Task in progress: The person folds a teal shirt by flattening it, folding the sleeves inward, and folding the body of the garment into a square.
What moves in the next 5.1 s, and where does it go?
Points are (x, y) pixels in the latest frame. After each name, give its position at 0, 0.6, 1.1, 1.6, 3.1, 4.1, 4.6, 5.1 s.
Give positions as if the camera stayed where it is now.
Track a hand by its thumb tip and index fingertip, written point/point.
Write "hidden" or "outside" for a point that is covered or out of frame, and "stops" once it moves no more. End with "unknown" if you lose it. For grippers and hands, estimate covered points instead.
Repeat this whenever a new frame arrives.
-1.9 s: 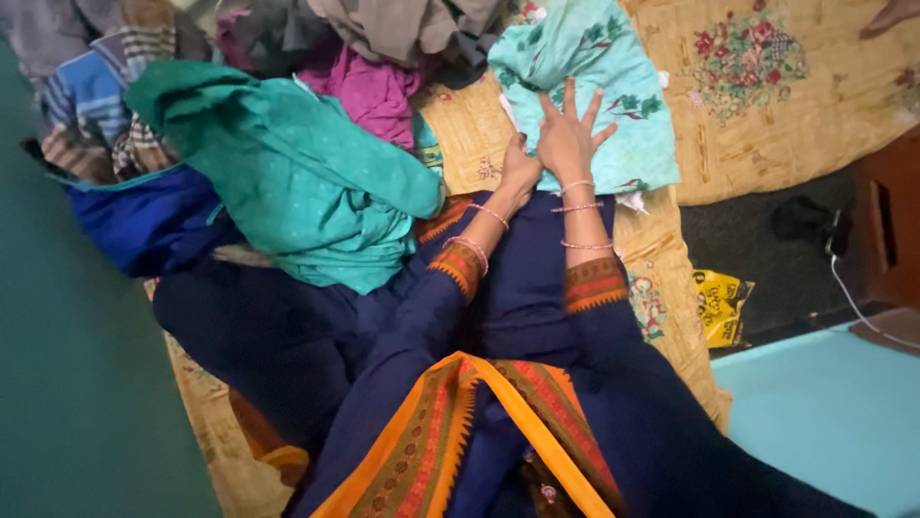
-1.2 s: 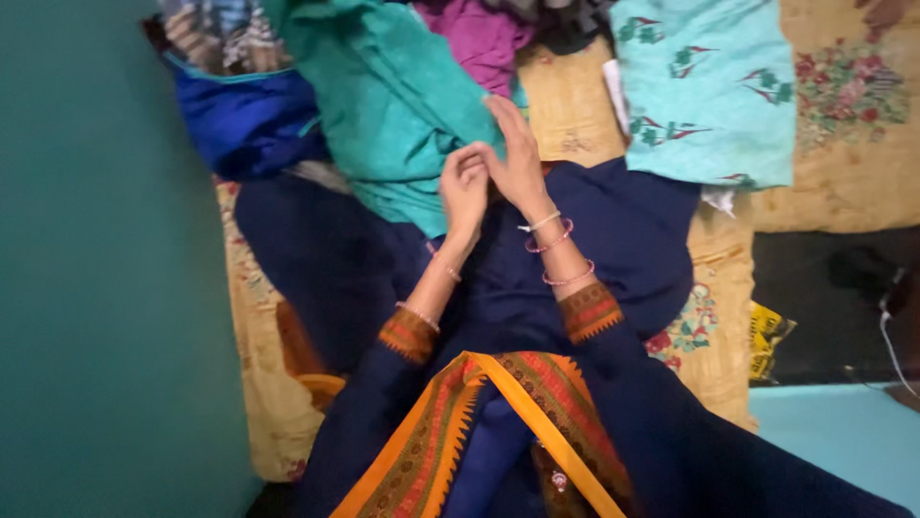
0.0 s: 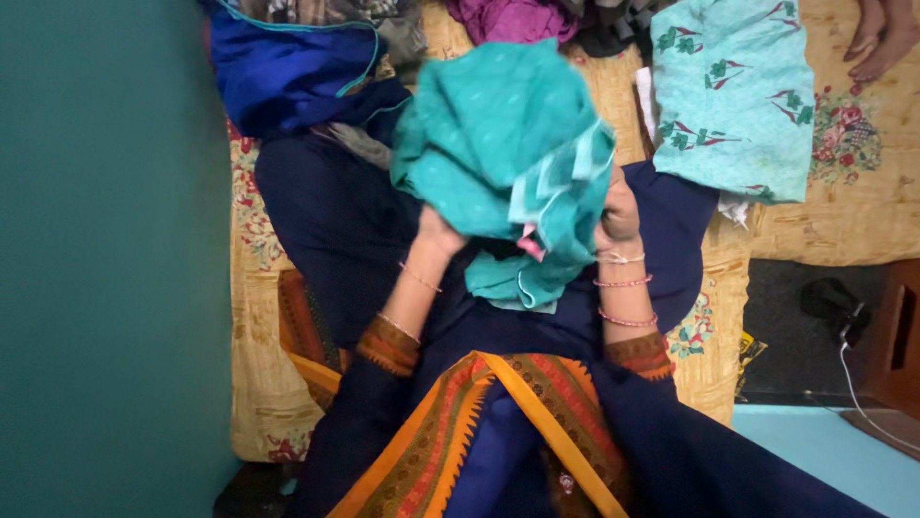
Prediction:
teal shirt: (503, 155) (505, 182) (540, 146) (499, 164) (498, 134) (501, 168) (523, 203) (508, 128)
left hand: (442, 172)/(473, 158) (529, 228)/(534, 191) (413, 96)/(449, 77) (417, 185)/(446, 174) (259, 153)/(292, 117) (348, 217)/(287, 148) (340, 284)/(369, 260) (431, 188)/(409, 149)
right hand: (591, 189)/(584, 150) (544, 174)/(556, 140) (690, 161)/(671, 138) (611, 183)/(610, 188) (723, 96)/(701, 123) (717, 266)/(704, 208) (713, 271)/(710, 227) (575, 198)/(580, 178)

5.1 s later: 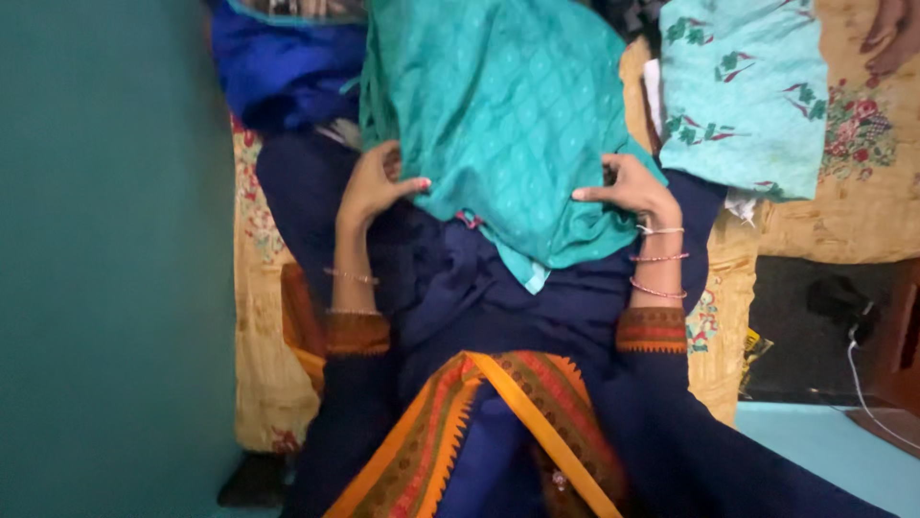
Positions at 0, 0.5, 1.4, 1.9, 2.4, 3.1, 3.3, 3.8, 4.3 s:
teal shirt: (506, 122) (495, 135) (496, 134) (505, 145) (484, 130) (509, 135) (516, 145) (495, 146) (511, 148)
left hand: (429, 184)/(406, 145) (278, 68)/(316, 38) (441, 125)/(441, 77) (462, 64)/(459, 55) (399, 53)/(401, 7) (351, 27)/(348, 13) (402, 70)/(389, 73) (478, 32)/outside (501, 66)/(516, 13)
right hand: (575, 192)/(580, 171) (696, 94)/(672, 71) (594, 105)/(613, 83) (569, 109)/(565, 72) (550, 64)/(566, 11) (713, 88)/(725, 68) (668, 70)/(676, 61) (504, 100)/(522, 36) (565, 77)/(554, 41)

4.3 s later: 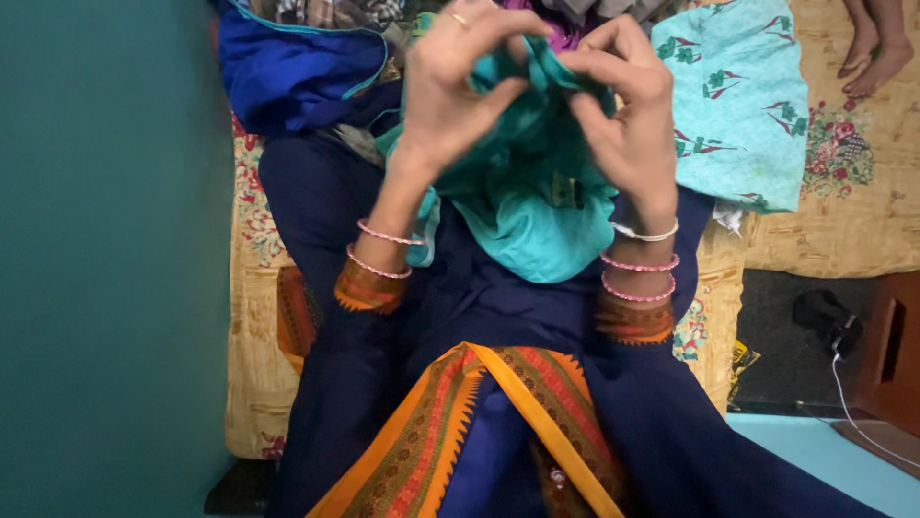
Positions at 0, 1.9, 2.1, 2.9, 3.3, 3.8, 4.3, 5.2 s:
teal shirt: (520, 158) (512, 137) (509, 134) (500, 158) (491, 182) (492, 163) (485, 175) (472, 147)
right hand: (574, 94)/(566, 59) (554, 122)/(555, 118) (586, 127)/(576, 119) (577, 162)/(577, 106) (543, 176)/(518, 136) (651, 89)/(644, 85) (506, 179)/(499, 125) unknown

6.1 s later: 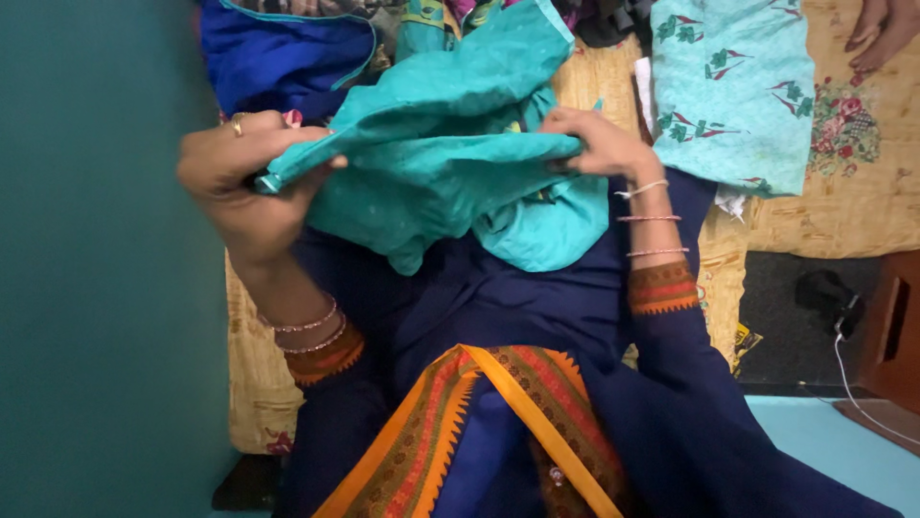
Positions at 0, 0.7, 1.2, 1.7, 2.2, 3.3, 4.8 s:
teal shirt: (460, 151) (478, 144) (500, 125) (495, 109) (486, 130) (486, 235) (640, 207)
left hand: (348, 144)/(328, 130) (403, 256)/(419, 220) (393, 215)/(375, 159) (283, 81)/(268, 62) (283, 21)/(273, 7) (481, 378)/(494, 365) (565, 204)/(582, 168)
right hand: (553, 175)/(536, 147) (562, 102)/(543, 86) (713, 44)/(724, 29) (725, 83)/(719, 50) (708, 121)/(695, 137) (495, 56)/(507, 24) (700, 263)/(729, 205)

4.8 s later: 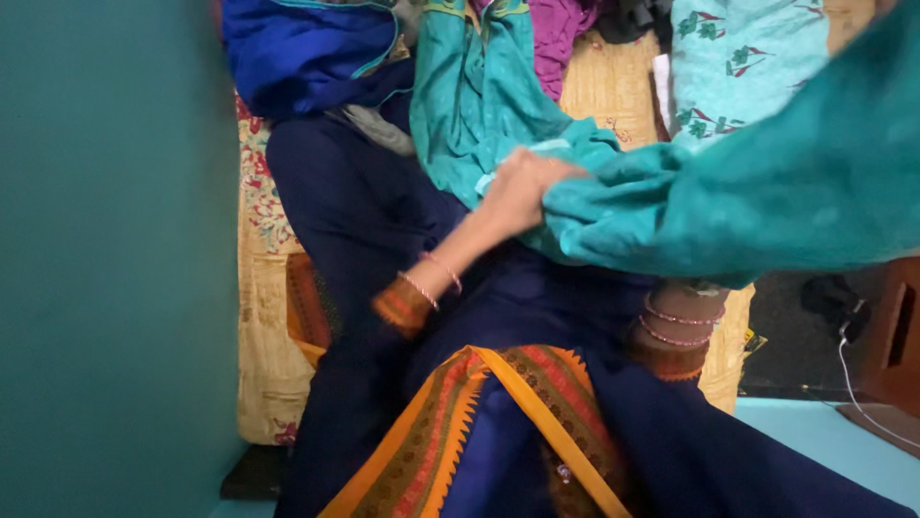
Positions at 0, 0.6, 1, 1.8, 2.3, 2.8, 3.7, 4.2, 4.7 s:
teal shirt: (647, 201) (708, 223) (655, 251) (552, 187) (548, 173) (556, 156) (564, 172) (584, 178) (582, 195)
right hand: (708, 257)/(739, 199) (816, 302)/(821, 264) (783, 284)/(749, 256) (640, 349)/(618, 327) (659, 372)/(650, 354) (675, 366)/(665, 358) (727, 418)/(724, 408) (733, 438)/(724, 423) (841, 421)/(816, 420)

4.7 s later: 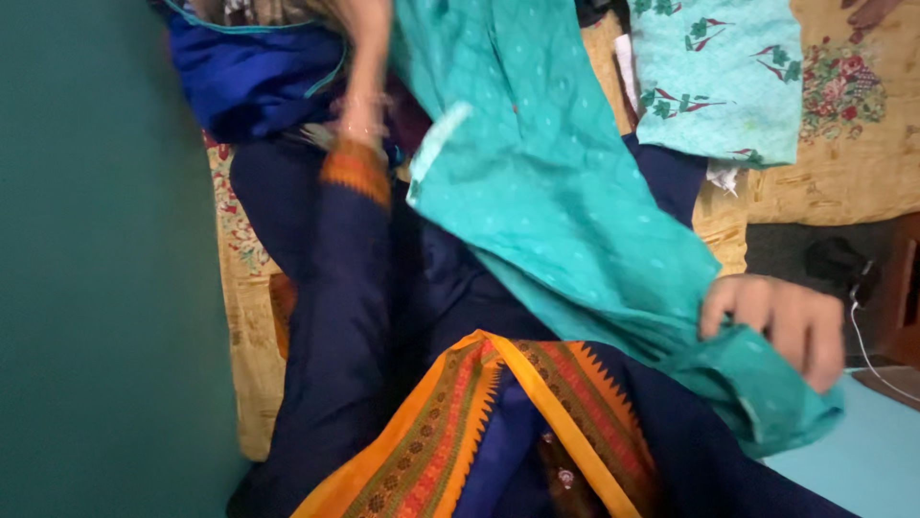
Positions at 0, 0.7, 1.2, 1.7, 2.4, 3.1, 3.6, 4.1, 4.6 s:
teal shirt: (553, 194) (562, 198) (567, 186) (481, 130) (461, 102) (460, 93) (463, 102) (485, 147) (487, 117)
left hand: outside (486, 185)/(505, 152) (528, 92)/(568, 59) (515, 216)/(527, 200) (548, 241)/(543, 240) (687, 496)/(743, 502) (640, 436)/(678, 433) (520, 211)/(537, 180) (452, 130)/(475, 126)
right hand: (833, 404)/(810, 403) (739, 367)/(742, 358) (682, 396)/(684, 379) (536, 41)/(549, 9) (527, 178)/(505, 173) (551, 107)/(510, 78) (557, 167)/(513, 146) (553, 239)/(508, 222) (528, 92)/(554, 44)

